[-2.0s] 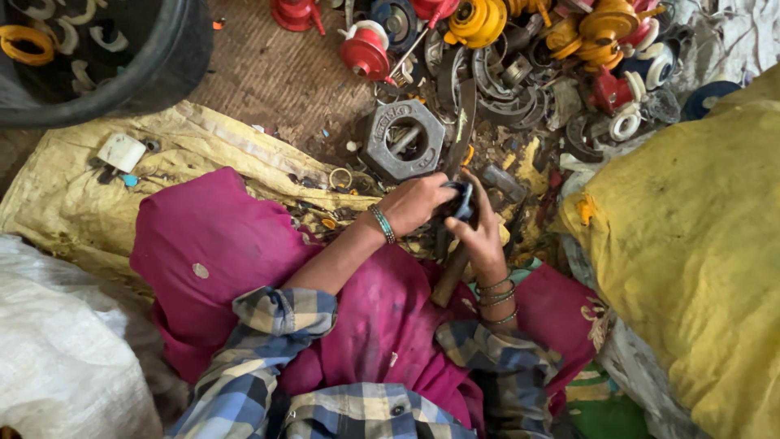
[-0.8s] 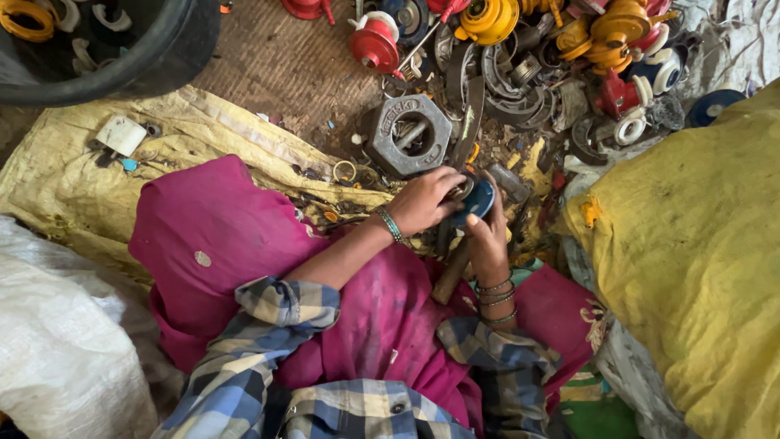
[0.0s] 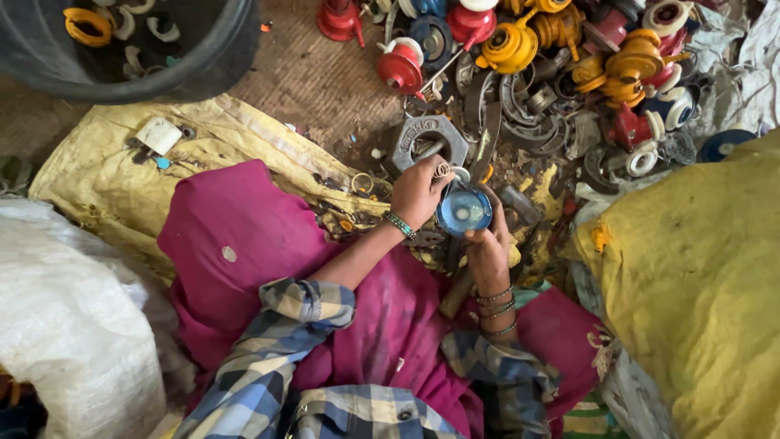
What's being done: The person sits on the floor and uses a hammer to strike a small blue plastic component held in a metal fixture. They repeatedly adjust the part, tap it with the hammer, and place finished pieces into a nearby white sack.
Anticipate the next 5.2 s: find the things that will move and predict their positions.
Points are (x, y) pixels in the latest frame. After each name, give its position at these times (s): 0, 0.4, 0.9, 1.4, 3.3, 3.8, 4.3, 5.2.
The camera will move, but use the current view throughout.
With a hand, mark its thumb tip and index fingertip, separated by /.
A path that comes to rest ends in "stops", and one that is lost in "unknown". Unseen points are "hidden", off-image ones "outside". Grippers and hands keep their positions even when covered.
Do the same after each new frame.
round blue regulator cover: (464, 212) (477, 218) (469, 217) (480, 221) (479, 218) (481, 208) (459, 209) (466, 211)
small metal spring: (442, 171) (465, 196) (458, 187) (460, 205) hidden hidden hidden hidden
left hand: (453, 174)/(443, 168) (464, 192)/(462, 187) (456, 186)/(452, 181) (460, 209)/(474, 185) (436, 130)/(432, 115) (408, 37)/(405, 3) (438, 185)/(463, 187) (454, 185)/(478, 198)
right hand: (470, 233)/(481, 185) (487, 229)/(480, 202) (469, 232)/(465, 227) (477, 228)/(473, 224) (503, 205)/(491, 205) (515, 204)/(492, 191) (488, 216)/(464, 203) (456, 228)/(468, 216)

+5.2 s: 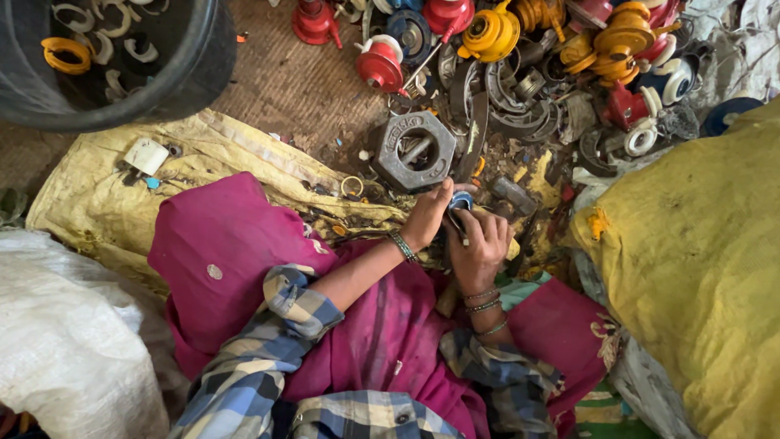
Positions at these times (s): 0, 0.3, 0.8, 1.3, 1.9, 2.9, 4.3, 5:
round blue regulator cover: (459, 205) (457, 209) (449, 209) (444, 216) (464, 208) (422, 153) (434, 155) (395, 106)
round metal diaphragm disc: hidden hidden hidden (442, 231) (462, 235) (430, 194) (439, 202) (454, 234)
left hand: (445, 179)/(472, 190) (455, 185)/(461, 197) (457, 189)/(440, 206) (462, 190)/(458, 210) (481, 212)/(477, 195) (435, 133)/(426, 138) (448, 136)/(438, 133) (361, 75)/(380, 99)
right hand: (451, 223)/(461, 210) (449, 222)/(463, 217) (440, 223)/(448, 226) (452, 224)/(459, 232) (479, 216)/(469, 217) (442, 190)/(449, 201) (449, 181)/(458, 200) (463, 242)/(465, 240)

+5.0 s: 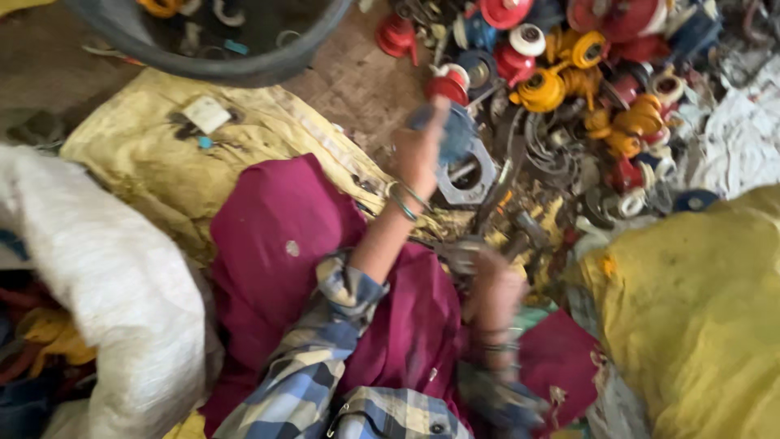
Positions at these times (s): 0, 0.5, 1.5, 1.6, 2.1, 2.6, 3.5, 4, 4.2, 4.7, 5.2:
round blue regulator cover: (447, 132) (431, 129) (446, 126) (443, 118) (48, 113) hidden hidden hidden hidden hidden hidden
round metal diaphragm disc: (464, 256) (455, 178) hidden hidden hidden hidden hidden hidden hidden hidden hidden
left hand: (428, 98)/(431, 122) (416, 104)/(417, 112) (420, 106)/(444, 106) (420, 97)/(446, 99) (59, 99)/(49, 54) (290, 107)/(322, 98) (430, 149)/(438, 159) (446, 172)/(452, 183) (447, 171)/(455, 182) (448, 163)/(455, 162) (338, 53)/(329, 34)
right hand: (472, 265)/(474, 263) (473, 173)/(474, 163) (518, 244)/(521, 237) (512, 237)/(521, 228) (511, 225)/(519, 223) (494, 257)/(498, 252) (543, 205)/(546, 196) (539, 208)/(554, 199) (533, 209)/(541, 202) (513, 209)/(526, 195) (507, 222)/(515, 205)

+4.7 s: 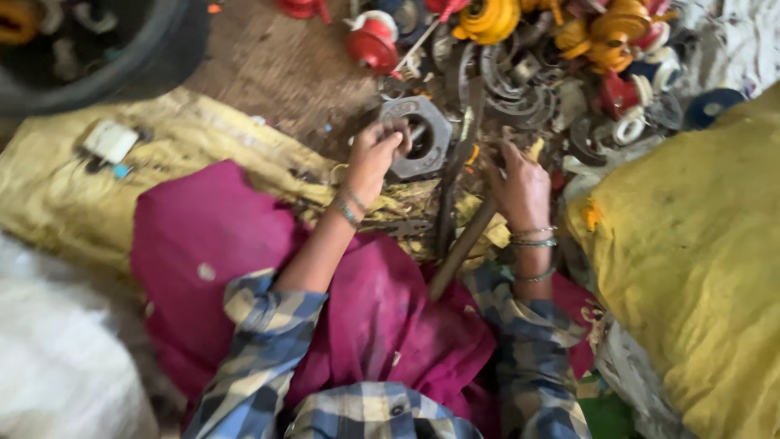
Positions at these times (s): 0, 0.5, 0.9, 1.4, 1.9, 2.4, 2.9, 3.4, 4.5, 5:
blue regulator with white collar: (406, 12) (406, 12) (406, 12) (406, 12) (406, 12) (406, 12) (406, 12) (406, 12) (464, 64) (468, 171)
red regulator with white collar: (372, 43) (372, 43) (372, 43) (372, 43) (372, 43) (372, 43) (372, 43) (368, 34) (384, 55) (383, 66)
left hand: (401, 124)/(410, 121) (114, 58)/(77, 39) outside outside outside (380, 109)/(362, 37) (378, 108)/(366, 67) (379, 61)/(350, 20) (415, 80)/(402, 57) (464, 161)/(473, 144)
right hand: (483, 162)/(495, 143) (490, 172)/(497, 151) (484, 164)/(489, 144) (484, 167)/(488, 147) (483, 176)/(484, 156) (473, 198)/(473, 182) (464, 200)/(470, 185) (412, 45)/outside (493, 57)/(503, 46) (491, 183)/(482, 179)

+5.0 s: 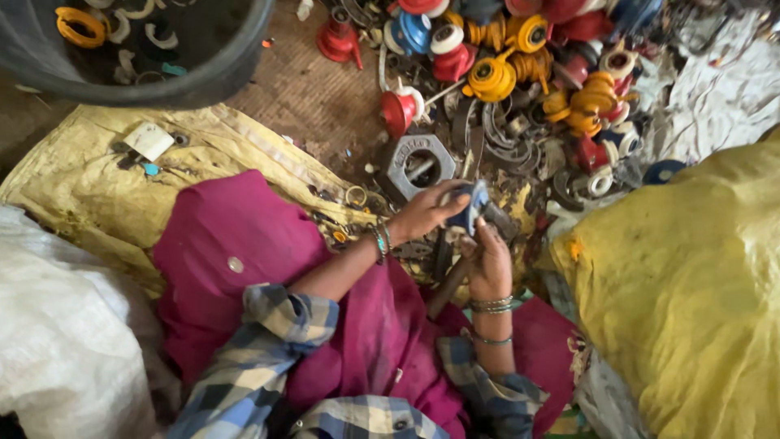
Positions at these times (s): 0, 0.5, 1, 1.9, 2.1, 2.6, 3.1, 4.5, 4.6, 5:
blue regulator with white collar: (466, 207) (433, 200) (444, 211) (463, 235) (455, 241) (444, 237) (395, 163) (397, 171) stops
hammer with wooden handle: (458, 273) (458, 273) (458, 273) (458, 273) (458, 273) (458, 273) (466, 264) (479, 258) (476, 255) (436, 218)
left hand: (463, 197)/(469, 186) (424, 176)/(431, 186) (450, 202)/(444, 189) (457, 240)/(472, 203) (460, 242)/(476, 212) (446, 205)/(458, 210) (395, 138)/(394, 131) stops
right hand: (483, 221)/(475, 218) (465, 220)/(455, 211) (458, 224)/(448, 203) (496, 235)/(478, 219) (484, 229)/(453, 220) (478, 220)/(438, 216) (461, 248)/(484, 233) (471, 238)/(468, 239) (464, 245)/(466, 243) (427, 232)/(451, 214)

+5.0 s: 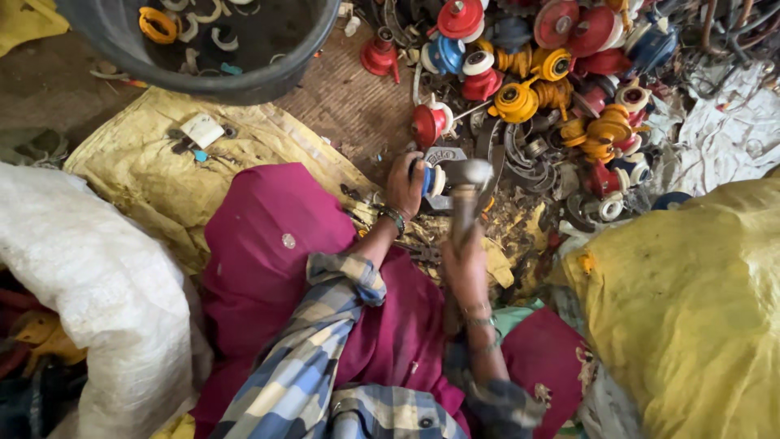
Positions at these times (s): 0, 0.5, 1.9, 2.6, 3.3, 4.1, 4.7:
hammer with wooden handle: (462, 223) (602, 241) (574, 224) (610, 243) (662, 262) (663, 263) (592, 242)
right hand: (446, 240)/(469, 225) (528, 250)/(578, 245) (526, 240)/(578, 234) (543, 247)/(603, 245) (573, 255)/(623, 249) (599, 274)/(615, 259) (563, 260)/(576, 247)

